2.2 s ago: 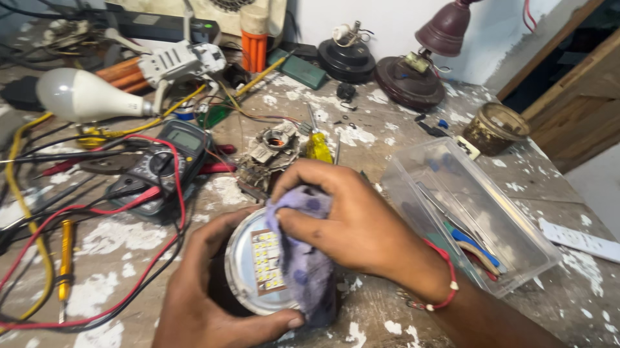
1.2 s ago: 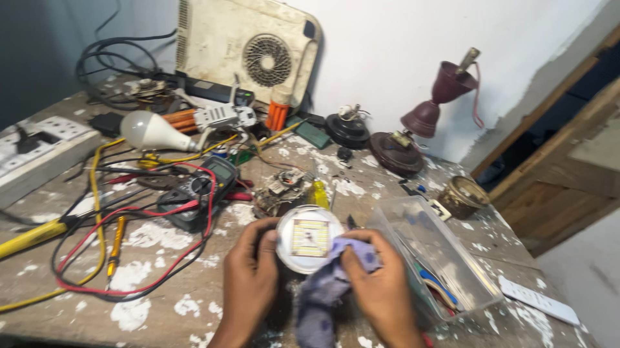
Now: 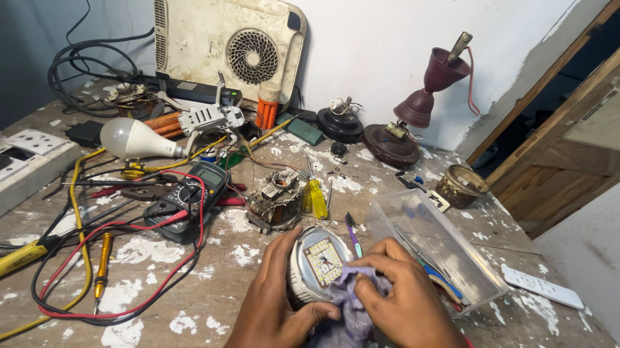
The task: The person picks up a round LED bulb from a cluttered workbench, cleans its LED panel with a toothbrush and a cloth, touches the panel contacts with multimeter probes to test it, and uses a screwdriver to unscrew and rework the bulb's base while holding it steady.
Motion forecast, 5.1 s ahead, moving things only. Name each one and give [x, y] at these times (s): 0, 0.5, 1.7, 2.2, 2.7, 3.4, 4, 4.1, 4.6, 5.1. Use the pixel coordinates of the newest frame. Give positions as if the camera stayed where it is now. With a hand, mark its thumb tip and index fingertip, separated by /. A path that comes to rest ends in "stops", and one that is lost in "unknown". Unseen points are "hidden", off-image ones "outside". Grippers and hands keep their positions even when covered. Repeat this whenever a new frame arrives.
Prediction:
round LED bulb with exposed panel: [320, 264] [317, 275] [312, 273] [313, 267] [299, 257] [288, 248] [310, 275] [307, 275] [301, 279] [300, 277]
purple polka-dot cloth: [353, 304] [343, 303] [337, 266] [341, 298] [326, 301] [353, 258] [331, 292] stops
left hand: [342, 315]/[294, 229] [339, 325]/[311, 239] [330, 320]/[291, 234] [330, 317]/[289, 233] [305, 302]/[271, 222] [297, 289]/[250, 215] [310, 324]/[293, 238] [302, 318]/[287, 234] [296, 321]/[280, 242] [245, 278]/[228, 244]
right hand: [366, 286]/[354, 267] [334, 272]/[327, 259] [334, 260]/[312, 240] [351, 288]/[345, 268] [326, 324]/[306, 294] [360, 260]/[372, 224] [339, 260]/[338, 257] [340, 267]/[345, 264] [330, 268]/[337, 263] [328, 257]/[336, 252]

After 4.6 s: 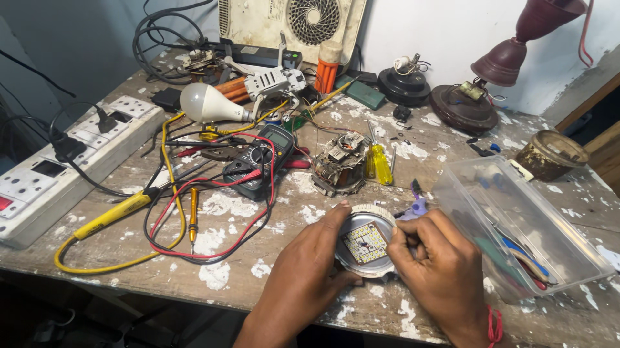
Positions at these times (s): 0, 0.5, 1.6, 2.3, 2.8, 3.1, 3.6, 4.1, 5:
round LED bulb with exposed panel: [366, 243] [364, 240] [342, 222] [330, 207] stops
red multimeter probe: [188, 152] [188, 152] [188, 152] [188, 152] [198, 152] [207, 147] [211, 139] [257, 93] [291, 189]
black multimeter probe: [194, 144] [194, 144] [194, 144] [194, 144] [201, 145] [204, 145] [209, 144] [243, 101] [274, 215]
left hand: [357, 283]/[343, 206] [310, 237]/[295, 204] [201, 189]/[180, 180] [190, 190]/[175, 188] [190, 192]/[173, 193] [193, 192]/[175, 192] [196, 191]/[178, 191] [198, 189]/[178, 185] [272, 217]/[270, 186]
right hand: [393, 235]/[402, 230] [392, 224]/[401, 219] [349, 195]/[369, 188] [244, 153]/[255, 136] [225, 160]/[225, 145] [228, 155]/[236, 145] [236, 149]/[240, 137] [265, 115]/[276, 116] [284, 209]/[275, 226]

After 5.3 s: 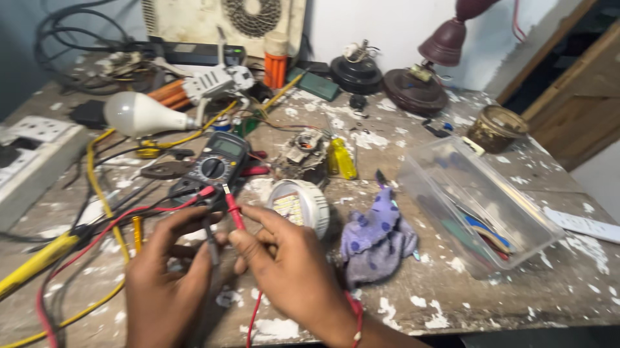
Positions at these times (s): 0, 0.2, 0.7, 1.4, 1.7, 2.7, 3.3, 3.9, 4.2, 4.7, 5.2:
round LED bulb with exposed panel: [298, 207] [298, 207] [293, 214] [324, 224] [317, 227] stops
red multimeter probe: [235, 213] [247, 202] [328, 175] [364, 193] [360, 193] [362, 235] [353, 245] stops
black multimeter probe: [211, 242] [203, 246] [221, 259] [279, 261] [266, 243] [268, 238] [277, 242] stops
left hand: [211, 244]/[200, 208] [217, 240]/[196, 214] [239, 234]/[230, 211] [293, 249]/[288, 229] [271, 251]/[265, 228] [278, 241]/[282, 230] [285, 248]/[287, 231] stops
right hand: [234, 237]/[235, 212] [249, 238]/[255, 225] [294, 224]/[310, 193] [344, 223]/[351, 197] [337, 225]/[344, 203] [368, 244]/[362, 228] [359, 244]/[350, 238] stops

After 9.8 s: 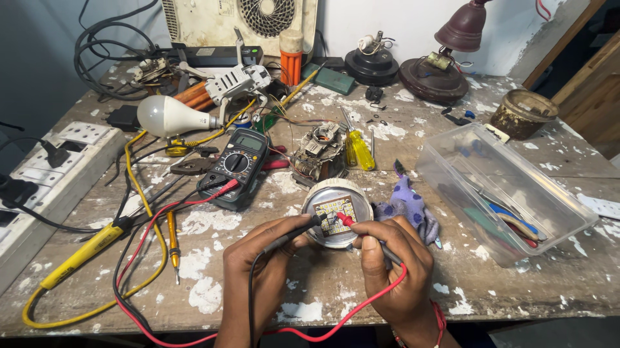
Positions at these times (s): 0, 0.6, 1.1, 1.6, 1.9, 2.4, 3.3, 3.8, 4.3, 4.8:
red multimeter probe: [363, 232] [363, 234] [367, 218] [348, 200] [324, 205] [270, 208] [244, 219] [219, 221] [193, 185] [158, 209]
black multimeter probe: [294, 234] [285, 235] [269, 237] [282, 217] [275, 214] [241, 218] [237, 221] [210, 225] [188, 195] [152, 218]
left hand: [298, 241]/[304, 216] [289, 243]/[295, 217] [281, 236]/[279, 209] [276, 260]/[293, 214] [283, 254]/[290, 213] [274, 232]/[264, 214] [253, 227]/[240, 213] [235, 226]/[232, 227] [163, 245]/[150, 241] [164, 249]/[123, 247]
right hand: [366, 235]/[359, 226] [359, 236]/[353, 227] [362, 234]/[362, 218] [364, 235]/[339, 205] [351, 239]/[320, 211] [291, 226]/[277, 188] [272, 234]/[266, 220] [253, 255]/[245, 223] [226, 208]/[225, 186] [188, 220]/[187, 209]

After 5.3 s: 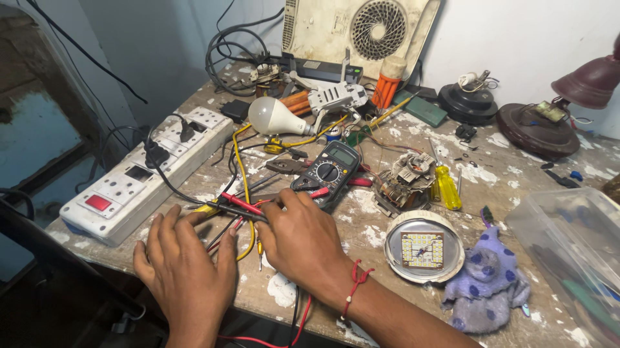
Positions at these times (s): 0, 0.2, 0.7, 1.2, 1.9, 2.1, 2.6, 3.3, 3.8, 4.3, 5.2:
round LED bulb with exposed panel: [423, 247] [423, 247] [423, 247] [418, 246] [426, 250] [423, 255] [414, 261] [400, 255] [383, 239] [354, 232] [412, 242]
yellow-handled screwdriver: [447, 188] [447, 188] [447, 188] [447, 188] [447, 188] [447, 188] [447, 188] [461, 173] [599, 171] [537, 177] [528, 250]
left hand: [232, 235]/[195, 218] [229, 233]/[197, 214] [302, 235]/[288, 212] [387, 268]/[365, 225] [390, 290]/[373, 217] [399, 302]/[377, 216] [386, 292]/[374, 217] [377, 289]/[357, 210] [377, 276]/[331, 199] [343, 264]/[303, 196] [369, 241]/[368, 201]
right hand: [260, 229]/[268, 212] [274, 228]/[282, 212] [384, 196]/[389, 190] [432, 218]/[425, 207] [430, 218]/[416, 214] [423, 220]/[411, 213] [461, 183]/[453, 178] [463, 178]/[474, 182] [604, 168]/[608, 138] [515, 173]/[510, 143] [533, 261]/[555, 249]

